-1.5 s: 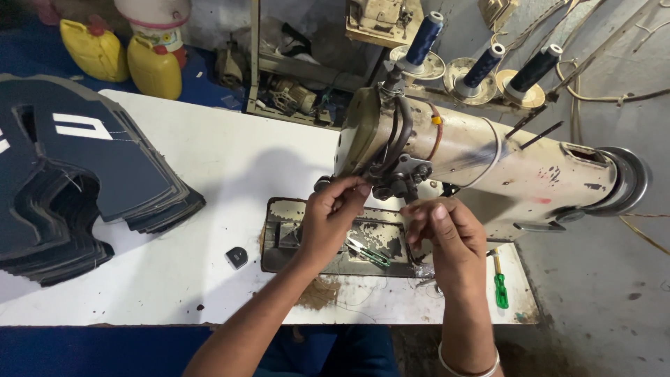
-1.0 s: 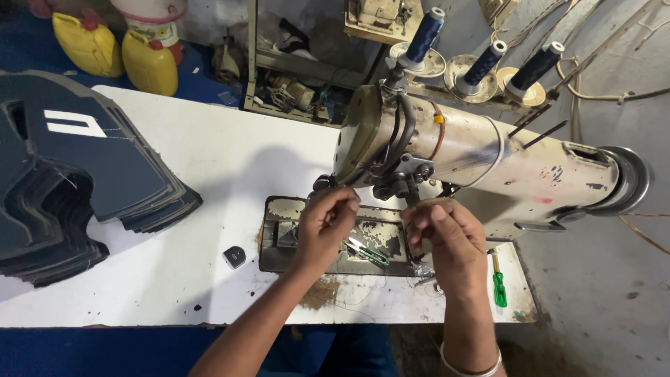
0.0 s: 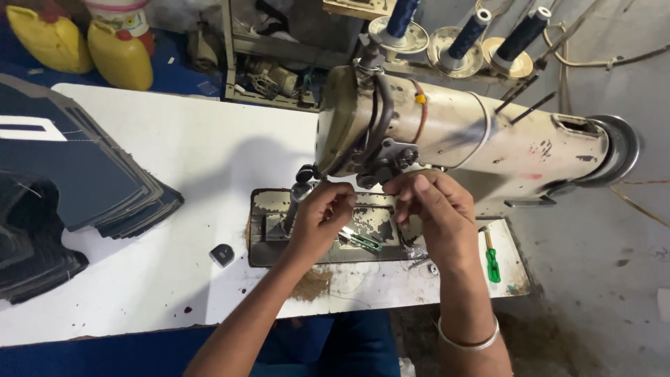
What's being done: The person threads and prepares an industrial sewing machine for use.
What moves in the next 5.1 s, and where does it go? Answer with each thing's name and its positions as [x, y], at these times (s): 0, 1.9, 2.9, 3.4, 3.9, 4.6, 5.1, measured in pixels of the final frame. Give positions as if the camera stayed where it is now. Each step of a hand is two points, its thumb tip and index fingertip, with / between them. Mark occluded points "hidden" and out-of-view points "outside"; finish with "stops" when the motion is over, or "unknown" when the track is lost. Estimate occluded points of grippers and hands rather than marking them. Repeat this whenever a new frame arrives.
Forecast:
green thread snips: [361, 240] [361, 240] [361, 240] [368, 227] [327, 296] [318, 293] [347, 258]
strand of sewing thread: [371, 194] hidden hidden hidden [310, 295] [308, 291] hidden
left hand: [353, 205]/[354, 198] [381, 242]/[400, 229] [325, 308]/[333, 302] [306, 307]/[308, 304] [304, 296]/[302, 289] [302, 289]/[302, 283] [306, 305]/[314, 306]
right hand: [427, 181]/[409, 195] [594, 355]/[584, 346] [489, 215]/[513, 206] [366, 236]/[367, 229] [315, 309]/[316, 291] [307, 305]/[305, 292] [353, 270]/[360, 243]

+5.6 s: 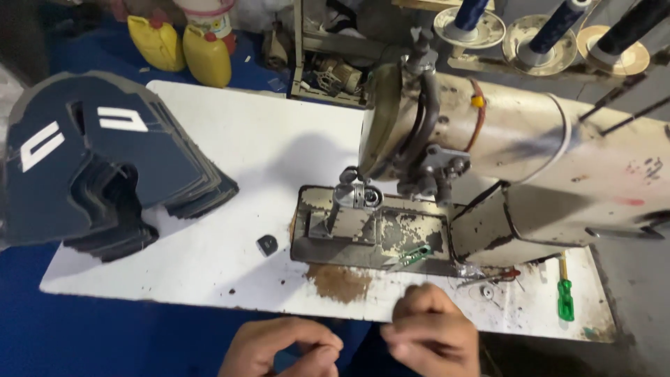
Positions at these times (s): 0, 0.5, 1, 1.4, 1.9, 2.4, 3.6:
left hand: [330, 356]/[332, 349] [322, 275]/[324, 268] [396, 139]/[391, 112] [395, 132]/[386, 107] [396, 129]/[387, 106] [398, 131]/[389, 107] [399, 130]/[401, 103]
right hand: [389, 356]/[390, 339] [382, 281]/[392, 271] [441, 144]/[457, 121] [440, 137]/[457, 115] [438, 138]/[456, 114] [437, 136]/[455, 113] [433, 148]/[445, 129]

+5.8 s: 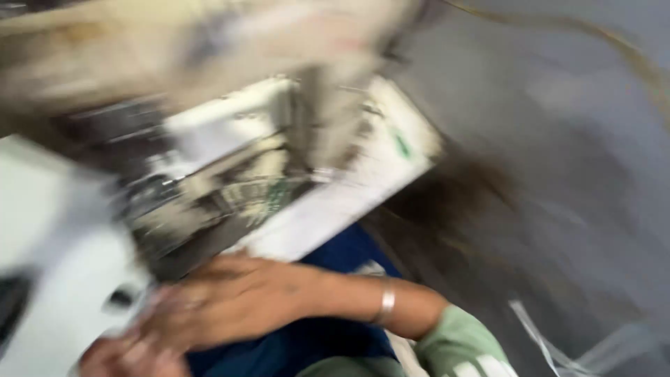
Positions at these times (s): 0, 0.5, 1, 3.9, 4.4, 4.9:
strand of sewing thread: hidden [197, 312] [231, 331] hidden hidden hidden
right hand: [210, 327]/[172, 334] [213, 306]/[197, 313] [231, 331]/[217, 328] outside [251, 168]/[261, 145] [251, 342]/[256, 333]

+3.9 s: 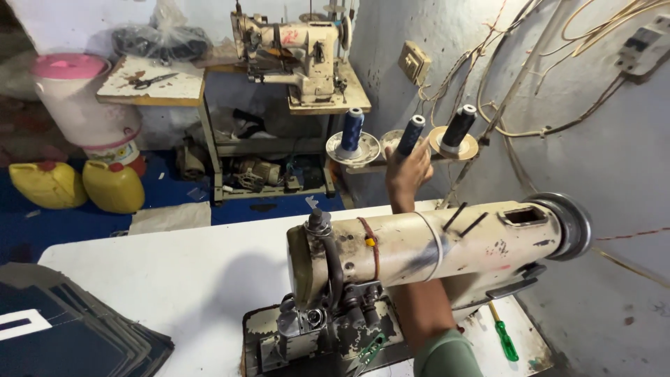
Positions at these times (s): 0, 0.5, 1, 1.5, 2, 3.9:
green thread snips: [367, 356] [367, 356] [367, 356] [375, 372] outside [393, 339]
right hand: [387, 150]/[428, 138] [359, 318]/[376, 301] outside outside/[368, 365] outside outside

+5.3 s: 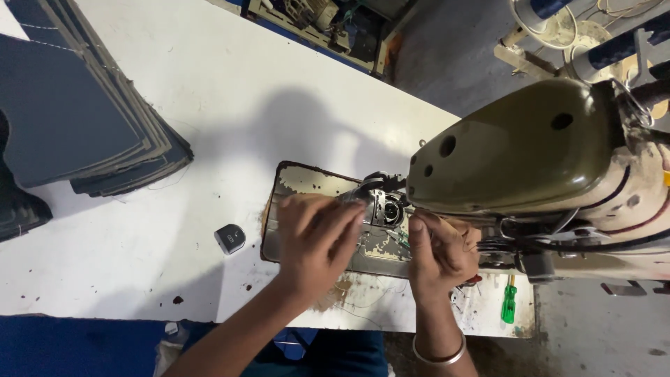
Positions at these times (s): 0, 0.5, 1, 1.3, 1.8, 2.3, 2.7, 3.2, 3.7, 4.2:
strand of sewing thread: [406, 208] [399, 207] [400, 210] [400, 209] [402, 210] [404, 209] [402, 207] [402, 206] [400, 213] [415, 322]
left hand: [356, 217]/[354, 202] [379, 221]/[378, 205] [383, 222]/[384, 206] [384, 222]/[385, 206] [386, 222]/[388, 205] [387, 222]/[396, 205] [387, 218]/[390, 200] [389, 220]/[392, 203] [390, 229]/[386, 220] [405, 322]/[415, 312]
right hand: [414, 219]/[422, 213] [411, 218]/[421, 214] [410, 219]/[421, 216] [410, 219]/[420, 215] [412, 219]/[423, 215] [407, 221]/[420, 214] [409, 220]/[422, 213] [406, 215]/[420, 208] [407, 219]/[419, 209] [409, 334]/[413, 326]

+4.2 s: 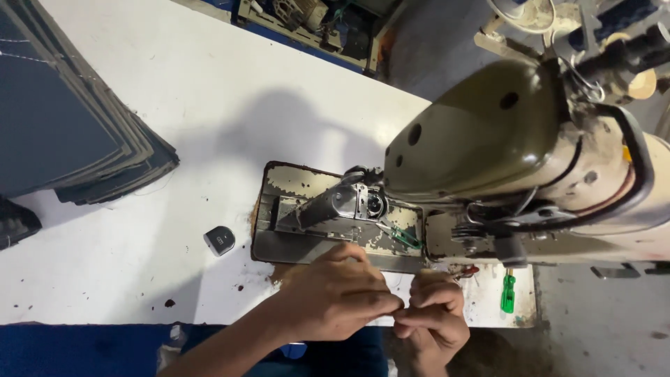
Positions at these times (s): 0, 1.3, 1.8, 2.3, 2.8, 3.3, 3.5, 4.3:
left hand: [389, 311]/[397, 301] [363, 209]/[368, 193] [363, 210]/[367, 192] [363, 211]/[366, 193] [360, 210]/[366, 191] [359, 213]/[363, 197] [364, 211]/[360, 192] [256, 266]/[249, 260]
right hand: [395, 323]/[398, 315] [366, 278]/[367, 269] [372, 266]/[371, 259] [375, 255]/[375, 247] [385, 220]/[390, 208] [424, 208]/[413, 193] [409, 256]/[406, 254] [453, 282]/[461, 270]

